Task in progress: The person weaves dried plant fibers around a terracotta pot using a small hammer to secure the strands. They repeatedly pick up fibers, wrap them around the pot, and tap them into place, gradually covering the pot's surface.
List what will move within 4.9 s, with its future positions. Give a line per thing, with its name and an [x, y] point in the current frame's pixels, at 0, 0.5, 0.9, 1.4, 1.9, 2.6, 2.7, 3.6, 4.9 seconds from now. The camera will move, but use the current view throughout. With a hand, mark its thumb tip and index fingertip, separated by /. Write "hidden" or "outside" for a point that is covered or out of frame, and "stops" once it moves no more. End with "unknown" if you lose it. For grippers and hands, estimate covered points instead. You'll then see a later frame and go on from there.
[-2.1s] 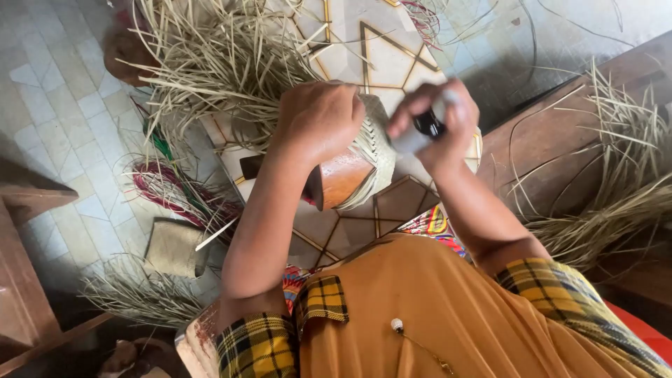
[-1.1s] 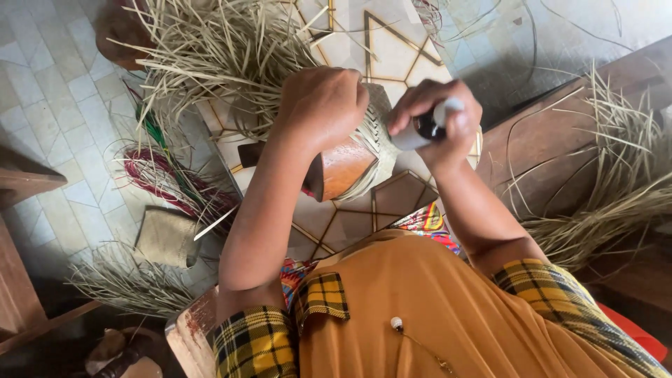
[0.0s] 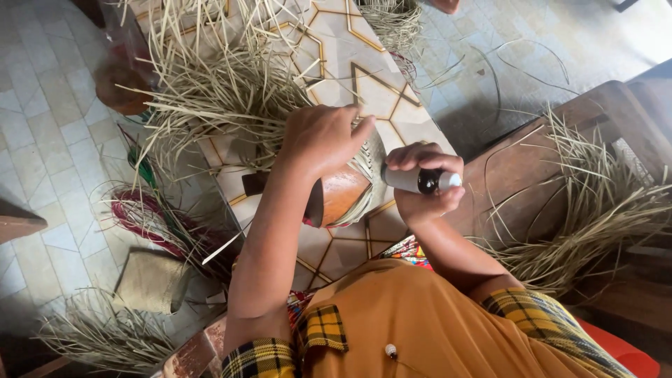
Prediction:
small dark bottle with white cap and label: [418, 180] [411, 199] [411, 200] [414, 200] [445, 341] outside outside [417, 204] [419, 186]
left hand: [368, 117]/[357, 130] [374, 129]/[368, 124] [375, 128]/[372, 122] [367, 111]/[338, 133] [364, 107]/[334, 130] [358, 118]/[333, 132] [358, 121]/[333, 137] [379, 132]/[376, 128] [359, 118]/[347, 145]
right hand: [463, 188]/[424, 167] [450, 226]/[418, 194] [451, 220]/[416, 194] [446, 220]/[417, 193] outside/[393, 319] outside outside/[440, 361] [418, 198]/[392, 184] [449, 190]/[413, 182]

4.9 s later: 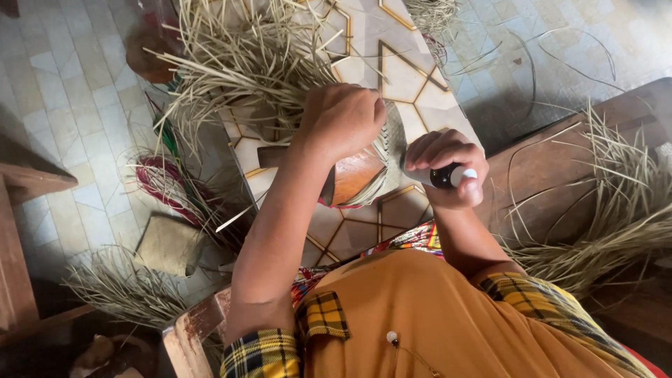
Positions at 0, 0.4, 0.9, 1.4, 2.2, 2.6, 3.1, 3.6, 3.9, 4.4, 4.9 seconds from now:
small dark bottle with white cap and label: [438, 174] [422, 120] [425, 185] [431, 175] [409, 85] [406, 103] [400, 105] [407, 104] [414, 106] [424, 126] [430, 141]
left hand: [382, 100]/[367, 127] [383, 102]/[371, 130] [390, 102]/[373, 124] [379, 98]/[367, 134] [365, 100]/[356, 129] [446, 270]/[441, 264] unknown
right hand: [469, 180]/[433, 169] [457, 110]/[412, 109] [442, 198]/[408, 179] [452, 182]/[416, 168] [455, 41]/[403, 64] [439, 63]/[404, 80] [427, 65]/[400, 85] [443, 72]/[411, 81] [460, 71]/[415, 80] [469, 112]/[423, 107] [467, 130]/[422, 131]

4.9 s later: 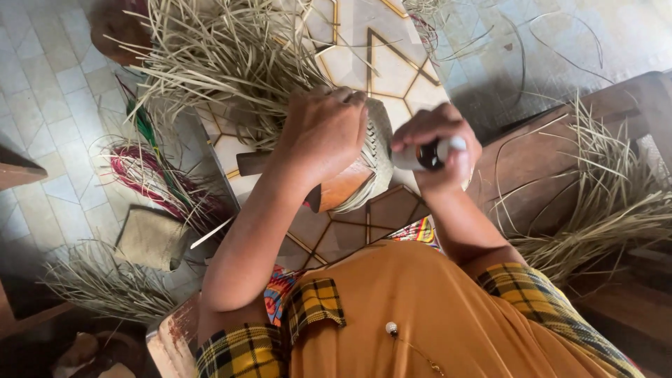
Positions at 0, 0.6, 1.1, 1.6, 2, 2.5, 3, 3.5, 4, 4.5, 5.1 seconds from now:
small dark bottle with white cap and label: [424, 155] [414, 188] [414, 204] [415, 212] [414, 227] [421, 194] [421, 188] [373, 59] [387, 67] [389, 77] [388, 80]
left hand: [367, 109]/[354, 126] [361, 107]/[348, 136] [365, 107]/[348, 143] [367, 106]/[348, 138] [366, 103]/[346, 140] [366, 106]/[358, 116] [367, 109]/[357, 115] [356, 102]/[349, 125] [350, 105]/[345, 134] [356, 106]/[350, 123] [352, 109]/[344, 142]
right hand: [465, 148]/[415, 143] [440, 189]/[401, 173] [438, 217]/[401, 186] [443, 228]/[406, 197] [431, 243]/[403, 214] [446, 204]/[407, 182] [456, 197]/[411, 177] [403, 1]/[363, 41] [411, 5]/[374, 49] [427, 24]/[382, 51] [430, 28]/[382, 50]

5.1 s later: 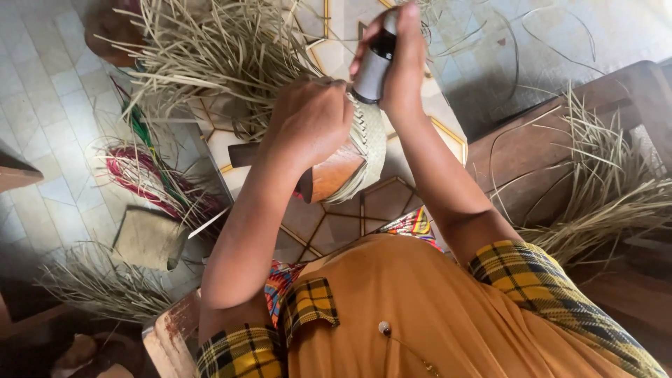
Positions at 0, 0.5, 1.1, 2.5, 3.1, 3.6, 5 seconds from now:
small dark bottle with white cap and label: [375, 65] [385, 71] [413, 123] [418, 131] [433, 128] [424, 144] [424, 144]
terracotta-colored form covered with partly woven fibers: [337, 150] [339, 151] [338, 149] [332, 144] [336, 141] [337, 137] [332, 123]
left hand: [341, 96]/[334, 130] [345, 96]/[338, 118] [341, 96]/[336, 127] [251, 240]/[246, 255] [262, 108]/[274, 117] [245, 119]/[237, 116] [213, 126]/[237, 106]
right hand: [413, 10]/[368, 36] [418, 26]/[378, 45] [458, 110]/[411, 108] [401, 92]/[383, 111] [443, 113]/[430, 113] [460, 151]/[445, 124] [406, 114]/[391, 51]

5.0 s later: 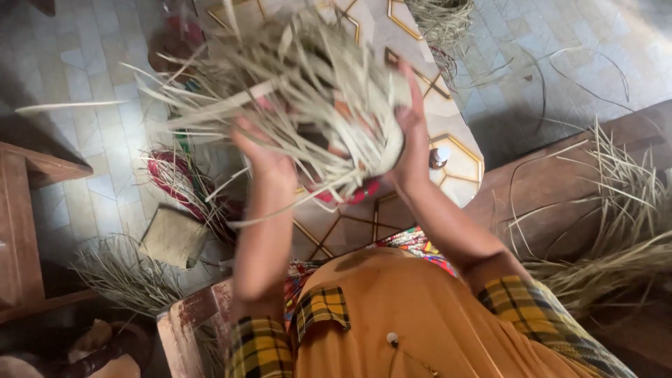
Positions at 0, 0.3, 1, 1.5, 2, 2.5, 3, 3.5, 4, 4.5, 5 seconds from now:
small dark bottle with white cap and label: [436, 156] [436, 156] [436, 156] [436, 156] [436, 156] [436, 156] [436, 156] [437, 160] [432, 129] [410, 129] [404, 116]
terracotta-colored form covered with partly woven fibers: [341, 124] [310, 68] [344, 138] [340, 149] [336, 148] [334, 148] [340, 143] stops
left hand: [241, 119]/[263, 105] [140, 40]/[161, 63] [268, 122]/[276, 124] [276, 144]/[281, 142] [268, 145]/[274, 145] [275, 143]/[275, 132] [103, 332]/[88, 319] [441, 195]/[449, 166] [355, 117]/[350, 98] [360, 112]/[363, 109] [357, 109]/[362, 100]
right hand: [401, 112]/[395, 64] [385, 73]/outside [391, 127]/[393, 91] [390, 136]/[386, 101] [378, 143]/[390, 107] [368, 132]/[381, 98] [463, 166]/[480, 137] [430, 171]/[443, 149] [455, 106]/[434, 101] [451, 111]/[417, 112] [430, 95]/[403, 103]

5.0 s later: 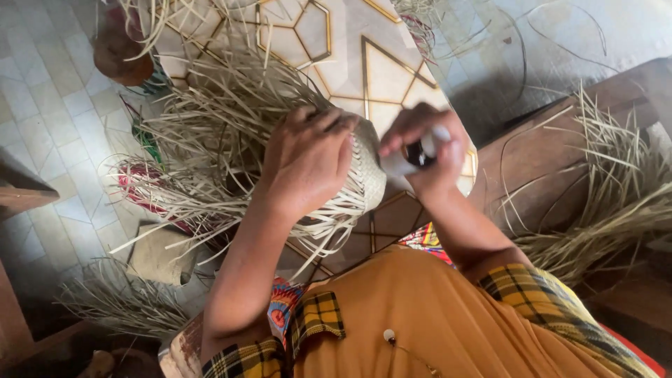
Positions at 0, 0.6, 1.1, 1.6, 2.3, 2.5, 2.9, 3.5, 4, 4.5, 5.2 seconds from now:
small dark bottle with white cap and label: [413, 155] [395, 174] [384, 203] [385, 214] [398, 230] [392, 210] [401, 244] [396, 219] [391, 176] [387, 138] [425, 162]
terracotta-colored form covered with partly woven fibers: [334, 166] [330, 166] [328, 174] [324, 173] [323, 178] [325, 175] [327, 174] [324, 173] [327, 175] [330, 171] [331, 164]
left hand: [353, 138]/[356, 122] [346, 138]/[348, 124] [343, 142]/[342, 134] [345, 140]/[341, 149] [343, 139]/[344, 131] [341, 141]/[342, 143] [341, 140]/[345, 126] [342, 137]/[346, 124] [342, 140]/[343, 129] [347, 138]/[347, 133] [292, 233]/[244, 213]
right hand: [446, 141]/[411, 141] [425, 140]/[398, 153] [425, 173]/[390, 171] [424, 191]/[398, 186] [430, 217]/[402, 201] [426, 195]/[393, 180] [424, 246]/[398, 221] [424, 209]/[393, 194] [426, 142]/[391, 143] [422, 96]/[375, 109] [428, 148]/[439, 142]

